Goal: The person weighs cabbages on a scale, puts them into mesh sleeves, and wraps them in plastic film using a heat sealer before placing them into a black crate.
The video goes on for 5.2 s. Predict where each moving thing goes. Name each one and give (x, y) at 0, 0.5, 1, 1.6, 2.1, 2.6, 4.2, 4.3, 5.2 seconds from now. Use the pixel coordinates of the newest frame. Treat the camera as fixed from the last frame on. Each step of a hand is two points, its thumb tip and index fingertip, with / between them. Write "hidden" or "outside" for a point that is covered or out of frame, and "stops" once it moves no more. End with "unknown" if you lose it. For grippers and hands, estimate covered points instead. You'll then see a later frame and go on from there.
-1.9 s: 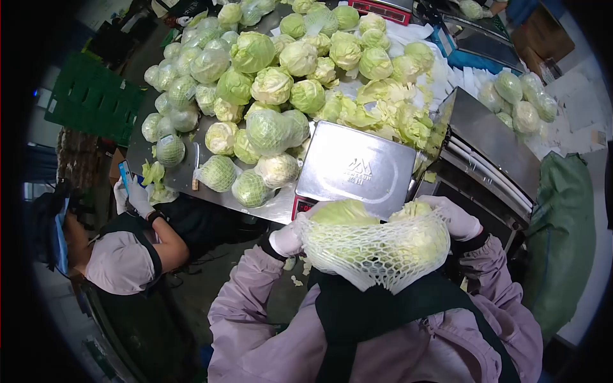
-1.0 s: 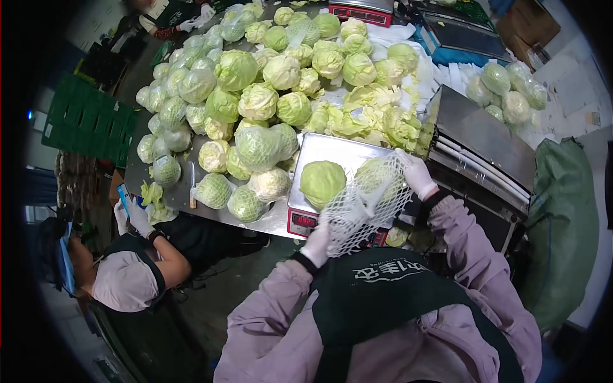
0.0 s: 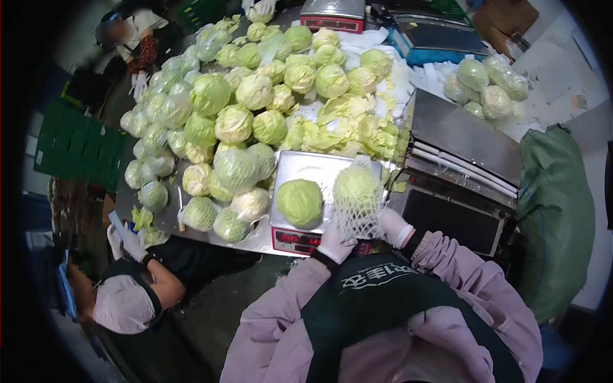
green cabbage: (300, 202) (300, 202) (300, 202) (300, 202) (300, 202) (300, 202) (294, 264) (310, 279) (473, 209)
pale green cabbage: (357, 191) (361, 204) (361, 204) (361, 204) (361, 204) (361, 204) (361, 204) (361, 204) (368, 202)
white foam mesh sleeve: (358, 203) (356, 210) (355, 206) (354, 219) (348, 221) (348, 221) (348, 221) (348, 221) (369, 198)
white foam mesh sleeve: hidden hidden hidden (457, 74) (403, 237) (413, 271) (283, 285) (296, 286) (473, 211)
left hand: (339, 211)/(353, 212) (316, 219)/(330, 217) (309, 218)/(325, 209) (301, 254)/(311, 246) (390, 268)/(382, 245) (365, 260)/(357, 236) (324, 267)/(329, 239) (281, 250)/(311, 240) (383, 225)/(349, 188)
right hand: (367, 209)/(357, 209) (431, 79)/(426, 80) (438, 96)/(436, 92) (488, 95)/(471, 71) (403, 252)/(401, 223) (365, 241)/(363, 236) (298, 279)/(303, 271) (309, 281)/(313, 278) (502, 208)/(478, 188)

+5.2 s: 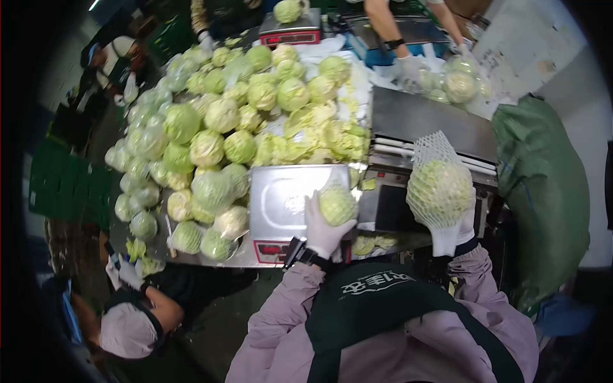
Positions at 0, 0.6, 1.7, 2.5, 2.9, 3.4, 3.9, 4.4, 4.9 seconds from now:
green cabbage: (440, 192) (459, 123) (455, 133) (455, 133) (455, 133) (455, 133) (457, 134) (450, 125) (450, 127)
pale green cabbage: (337, 204) (409, 81) (449, 99) (446, 100) (446, 100) (446, 100) (452, 102) (452, 93) (452, 96)
white foam mesh sleeve: (336, 199) (410, 92) (446, 102) (438, 104) (438, 104) (438, 104) (448, 105) (448, 97) (449, 99)
white foam mesh sleeve: (440, 194) (461, 127) (459, 135) (459, 135) (459, 135) (459, 135) (461, 134) (453, 126) (453, 129)
clear plastic film sheet: hidden hidden hidden (454, 158) (469, 170) (445, 108) (457, 120) (452, 108) (453, 110)
left hand: (353, 223)/(314, 193) (405, 70)/(412, 74) (460, 99)/(447, 80) (411, 158)/(428, 154) (429, 162)/(425, 169) (412, 83)/(416, 80) (449, 142)/(442, 115) (441, 86)/(439, 109) (428, 121)/(440, 92)
right hand: (471, 186)/(442, 170) (475, 115)/(457, 115) (463, 100)/(461, 94) (490, 171)/(483, 168) (503, 181)/(501, 184) (475, 100)/(467, 83) (473, 106)/(459, 110) (468, 103)/(466, 123) (472, 118)/(471, 95)

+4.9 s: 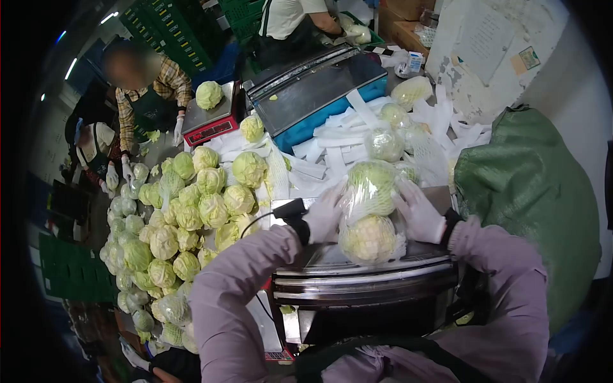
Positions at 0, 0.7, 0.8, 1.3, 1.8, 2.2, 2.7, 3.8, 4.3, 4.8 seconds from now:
green cabbage: (369, 238) (355, 339) (344, 352) (330, 352) (357, 361) (359, 376) outside (398, 127) (375, 112) (373, 113)
pale green cabbage: (372, 188) (358, 300) (355, 316) (339, 382) (349, 331) (365, 338) outside (424, 189) (410, 146) (400, 121)
white foam mesh sleeve: (371, 191) (358, 299) (355, 315) (340, 381) (348, 330) (366, 337) outside (423, 188) (411, 147) (403, 123)
white foam mesh sleeve: (373, 240) (361, 339) (351, 351) (335, 350) (362, 361) (362, 377) outside (397, 127) (376, 112) (375, 113)
clear plastic film sheet: (370, 214) (354, 337) (346, 349) (343, 359) (355, 347) (364, 356) outside (410, 157) (381, 119) (388, 116)
left hand: (341, 233)/(351, 190) (329, 376)/(344, 354) (313, 379)/(334, 367) (285, 375)/(295, 381) (312, 352)/(316, 356) (357, 354)/(374, 360) outside (273, 351)/(285, 345) (271, 345)/(276, 339) outside
right hand: (403, 217)/(394, 188) (388, 366)/(370, 350) (394, 367)/(377, 356) (420, 357)/(410, 359) (405, 348)/(402, 354) (424, 362)/(416, 365) outside (414, 163)/(421, 130) (389, 131)/(386, 106) (349, 190)/(344, 170)

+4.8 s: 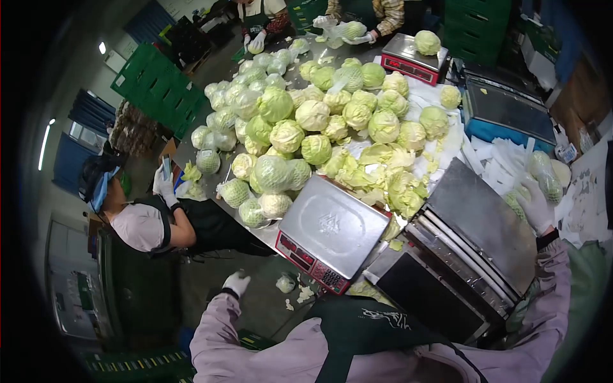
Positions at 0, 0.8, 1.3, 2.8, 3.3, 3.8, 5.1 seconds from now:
large green cabbage: (274, 103) (276, 103) (293, 133) (329, 224) stops
left hand: (251, 277)/(244, 274) (271, 98)/(250, 91) (264, 128)/(280, 128) (341, 209)/(333, 194) (378, 217)/(382, 206) (382, 241)/(383, 235) (350, 291)/(356, 281)
right hand: (520, 197)/(524, 182) (287, 112)/(295, 92) (269, 134)/(288, 104) (482, 160)/(488, 156) (548, 128)/(550, 119) (489, 176)/(493, 170) (578, 144)/(584, 122)

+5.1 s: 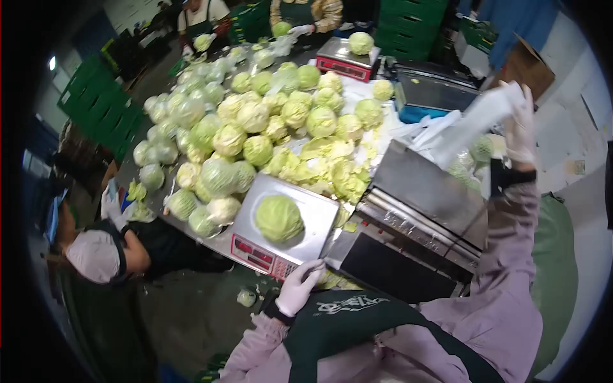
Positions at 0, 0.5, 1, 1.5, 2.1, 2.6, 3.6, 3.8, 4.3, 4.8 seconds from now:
large green cabbage: (279, 218) (279, 218) (279, 218) (279, 218) (279, 218) (293, 216) (327, 273) (340, 275) (456, 204) (455, 196)
white foam mesh sleeve: (474, 122) (366, 313) (347, 313) (288, 316) (315, 278) (295, 218) (329, 271) (340, 274) (453, 206) (453, 198)
left hand: (318, 273)/(322, 263) (322, 287)/(320, 256) (299, 286)/(299, 282) (278, 269)/(288, 275) (282, 283)/(290, 269) (272, 215)/(277, 211) (305, 243)/(321, 236) (318, 240)/(351, 247) (451, 184)/(448, 186) (429, 192)/(423, 180)
right hand: (507, 101)/(511, 84) (327, 272)/(325, 269) (313, 262)/(310, 261) (310, 276)/(297, 267) (327, 253)/(330, 253) (310, 208)/(305, 207) (375, 261)/(352, 253) (386, 279)/(381, 256) (475, 204)/(470, 193) (476, 220)/(475, 208)

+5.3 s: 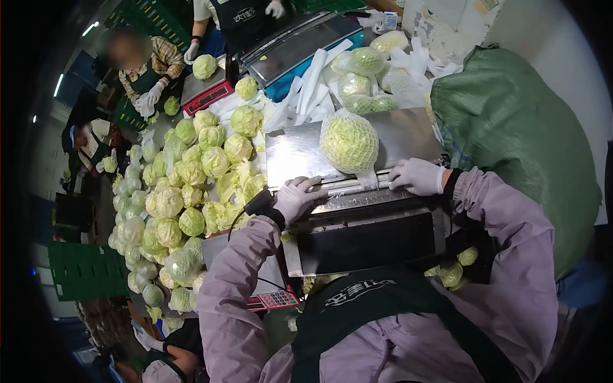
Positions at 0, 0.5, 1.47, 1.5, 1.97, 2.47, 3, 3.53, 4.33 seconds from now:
large green cabbage: (349, 143) (349, 143) (349, 140) (349, 142) (360, 269) (341, 278) (346, 285) (356, 295) (394, 157)
white foam mesh sleeve: (350, 145) (350, 145) (350, 141) (350, 143) (360, 268) (341, 276) (346, 284) (357, 295) (394, 156)
clear plastic film sheet: (356, 192) (364, 202) (350, 146) (350, 147) (357, 254) (350, 274) (354, 282) (357, 292) (395, 155)
left hand: (316, 203)/(326, 194) (309, 217)/(309, 218) (335, 171)/(334, 144) (337, 177)/(337, 152) (329, 273)/(348, 290) (286, 284)/(311, 287) (290, 275)/(293, 285) (342, 276)/(348, 272) (332, 305)/(358, 256)
right hand: (408, 187)/(396, 189) (420, 201)/(420, 200) (371, 156)/(357, 126) (374, 161)/(358, 132) (396, 250)/(389, 288) (403, 280)/(395, 278) (428, 264)/(426, 269) (352, 275)/(352, 268) (428, 129)/(400, 133)

